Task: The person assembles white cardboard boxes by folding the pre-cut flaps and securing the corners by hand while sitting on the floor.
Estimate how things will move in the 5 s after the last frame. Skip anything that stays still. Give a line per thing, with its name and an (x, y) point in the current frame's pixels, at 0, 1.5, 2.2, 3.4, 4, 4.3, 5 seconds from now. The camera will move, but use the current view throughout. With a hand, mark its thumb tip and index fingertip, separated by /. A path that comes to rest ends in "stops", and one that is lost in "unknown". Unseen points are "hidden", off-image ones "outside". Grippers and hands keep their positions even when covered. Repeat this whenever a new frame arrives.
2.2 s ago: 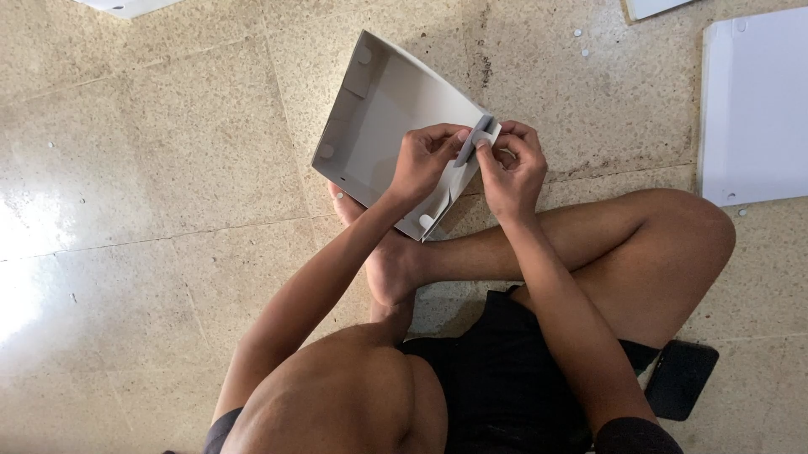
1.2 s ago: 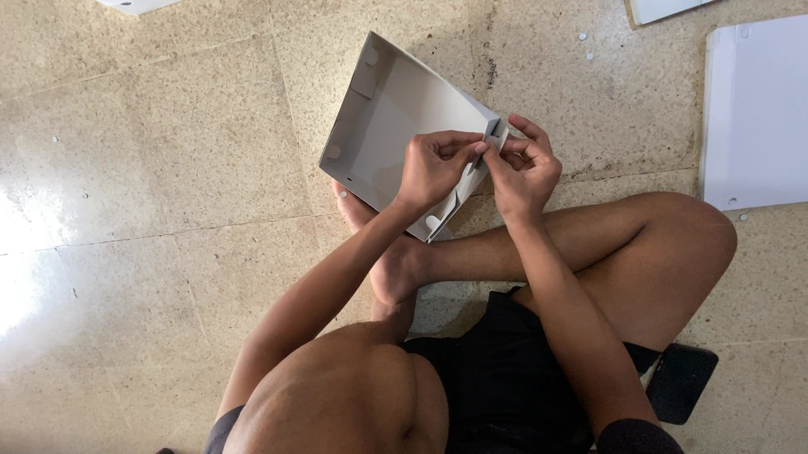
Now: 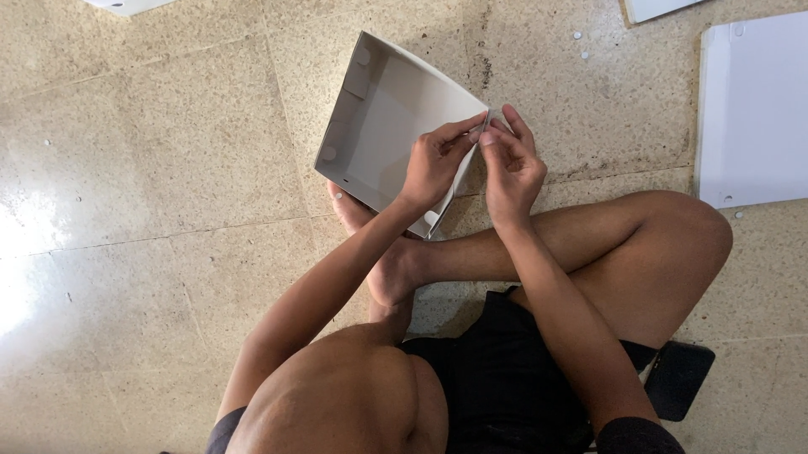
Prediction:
deep white cardboard box with holes: (396, 131) (434, 90) (427, 83) (253, 84) stops
white cardboard lid sheet: (763, 111) (763, 111) (763, 111) (763, 111) (794, 123) (801, 111) outside
left hand: (475, 134)/(482, 116) (403, 156)/(383, 109) (417, 182)/(381, 135) (427, 195)/(441, 171) (448, 194)/(456, 168) (454, 197)/(464, 168) (441, 199)/(448, 170)
right hand: (483, 137)/(484, 129) (446, 163)/(469, 118) (445, 173)/(447, 154) (669, 153)/(772, 122) (713, 154)/(744, 124) (686, 133)/(717, 133) outside/(801, 138)

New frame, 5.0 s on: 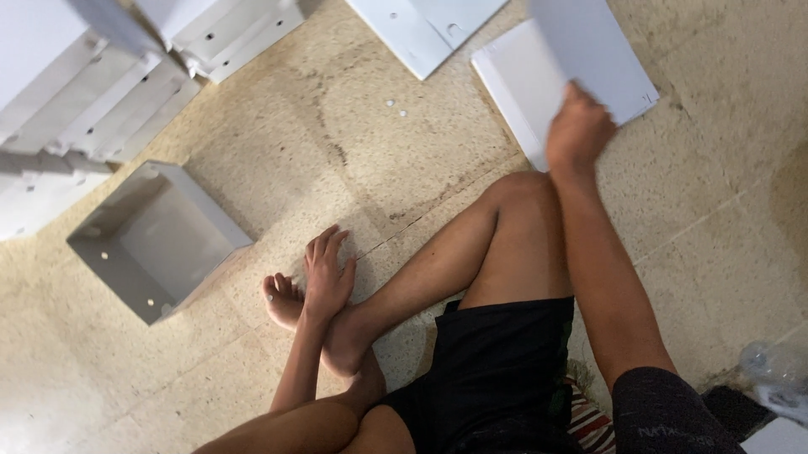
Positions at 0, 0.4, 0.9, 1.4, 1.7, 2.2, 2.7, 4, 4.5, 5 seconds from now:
white cardboard lid sheet: (588, 53) (442, 66) (337, 190) (337, 190) (334, 194) (329, 190) (326, 179) (328, 176) (328, 173) (322, 172)
left hand: (352, 258)/(347, 233) (308, 235)/(305, 215) (308, 257)/(272, 234) (335, 245)/(307, 224) (335, 246)/(303, 224) (315, 248)/(300, 229) (335, 261)/(285, 228) (330, 242)/(319, 241) (333, 252)/(312, 235) (325, 245)/(313, 234)
right hand: (571, 93)/(568, 100) (517, 97)/(511, 120) (395, 186)/(397, 168) (375, 216)/(387, 183) (375, 221)/(381, 180) (383, 201)/(380, 184) (404, 184)/(391, 168) (394, 207)/(388, 195) (389, 221)/(385, 189) (392, 201)/(385, 192)

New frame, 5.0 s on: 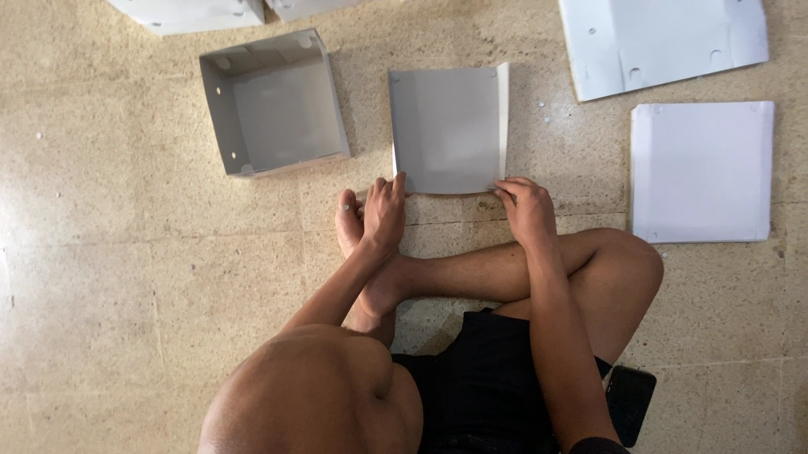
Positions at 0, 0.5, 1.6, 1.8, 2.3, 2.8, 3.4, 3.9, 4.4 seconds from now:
white cardboard lid sheet: (448, 130) (444, 137) (404, 138) (406, 134) (402, 128) (404, 129) (405, 134) (405, 133) (430, 167)
left hand: (405, 196)/(402, 180) (432, 220)/(423, 217) (443, 215)/(444, 198) (443, 214)/(443, 195) (442, 206)/(442, 188) (439, 202)/(441, 198) (445, 197)/(449, 193) (454, 195)/(454, 188) (465, 233)/(473, 225)
right hand: (499, 190)/(495, 179) (519, 176)/(511, 166) (456, 206)/(453, 201) (454, 205)/(450, 198) (449, 198)/(455, 181) (446, 201)/(454, 180) (453, 196)/(460, 189) (463, 192)/(463, 182) (468, 173)/(498, 158)

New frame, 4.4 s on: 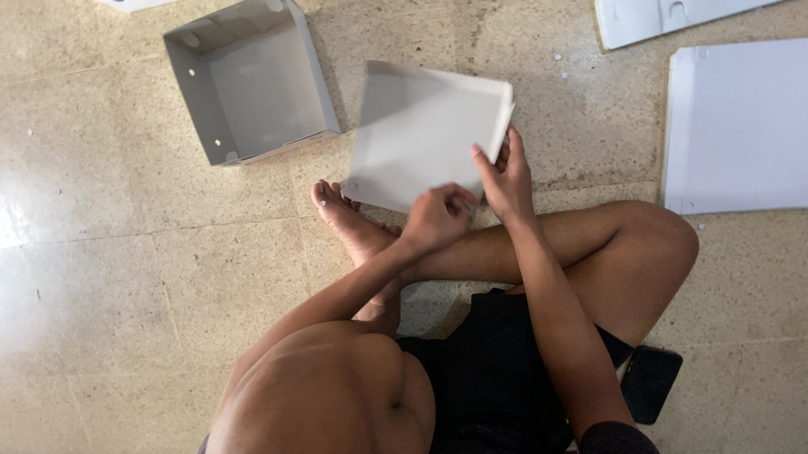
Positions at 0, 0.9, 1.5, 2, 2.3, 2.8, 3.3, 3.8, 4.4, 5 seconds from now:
white cardboard lid sheet: (427, 140) (401, 151) (404, 155) (397, 154) (395, 149) (402, 141) (408, 141) (411, 126) (463, 116) (446, 112)
left hand: (468, 212)/(477, 202) (475, 151)/(470, 145) (478, 163)/(475, 159) (478, 152)/(477, 150) (479, 152)/(476, 150) (482, 154)/(479, 143) (486, 155)/(483, 140) (501, 167)/(506, 149) (508, 198)/(513, 196) (490, 193)/(491, 185)
right hand: (469, 145)/(504, 124) (479, 167)/(488, 145) (488, 156)/(492, 156) (488, 156)/(495, 157) (486, 159)/(486, 153) (488, 158)/(489, 153) (489, 158)/(491, 151) (512, 160)/(512, 155) (522, 193)/(526, 187) (499, 189)/(504, 184)

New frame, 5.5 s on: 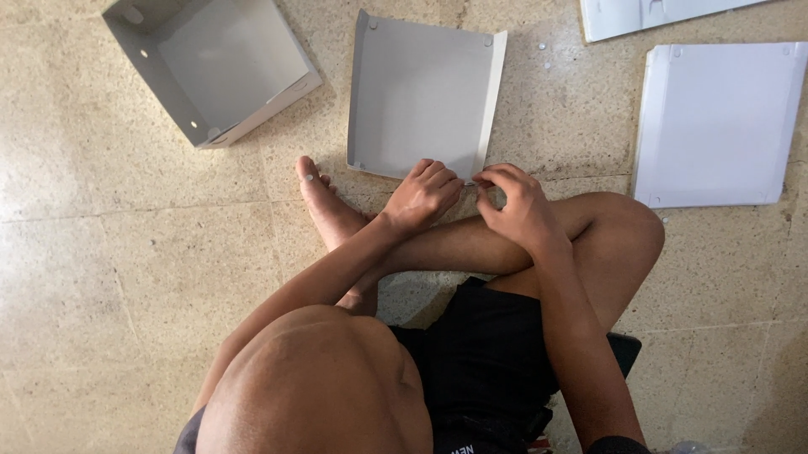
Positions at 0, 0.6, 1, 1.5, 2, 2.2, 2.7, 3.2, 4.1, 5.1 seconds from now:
white cardboard lid sheet: (423, 98) (415, 100) (416, 97) (417, 94) (417, 90) (421, 90) (426, 76) (427, 110) (430, 120) (431, 136)
left hand: (460, 184)/(454, 187) (447, 186)/(437, 194) (446, 185)/(440, 190) (453, 184)/(449, 181) (449, 187)/(449, 182) (446, 183)/(446, 180) (442, 169)/(442, 165) (431, 182)/(432, 167) (366, 61)/(369, 44) (388, 66)/(395, 49)
right hand: (473, 185)/(475, 180) (461, 191)/(466, 189) (460, 187)/(466, 185) (460, 185)/(470, 184) (459, 186)/(469, 188) (456, 184)/(466, 186) (457, 172)/(465, 160) (495, 130)/(516, 109) (498, 68)/(498, 63) (484, 82)/(480, 80)

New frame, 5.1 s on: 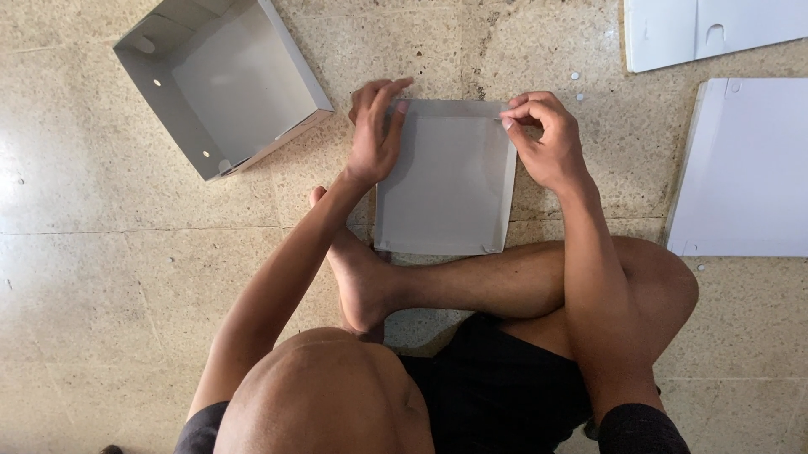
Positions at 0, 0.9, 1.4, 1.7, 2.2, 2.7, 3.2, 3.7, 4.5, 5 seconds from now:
white cardboard lid sheet: (446, 175) (448, 180) (463, 64) (458, 70) (412, 88) (401, 79) (397, 80) stops
left hand: (402, 103)/(410, 82) (422, 102)/(431, 81) (412, 179)/(417, 146) (488, 187)/(489, 156) (482, 159)/(480, 145) (480, 148)/(478, 129) (476, 148)/(470, 146) (480, 143)/(477, 146) (478, 147)/(476, 138) (482, 142)/(477, 132)
right hand: (506, 120)/(503, 118) (486, 127)/(490, 102) (519, 134)/(524, 141) (501, 148)/(508, 146) (490, 148)/(495, 128) (486, 132)/(493, 107) (479, 141)/(486, 112) (481, 139)/(488, 115) stops

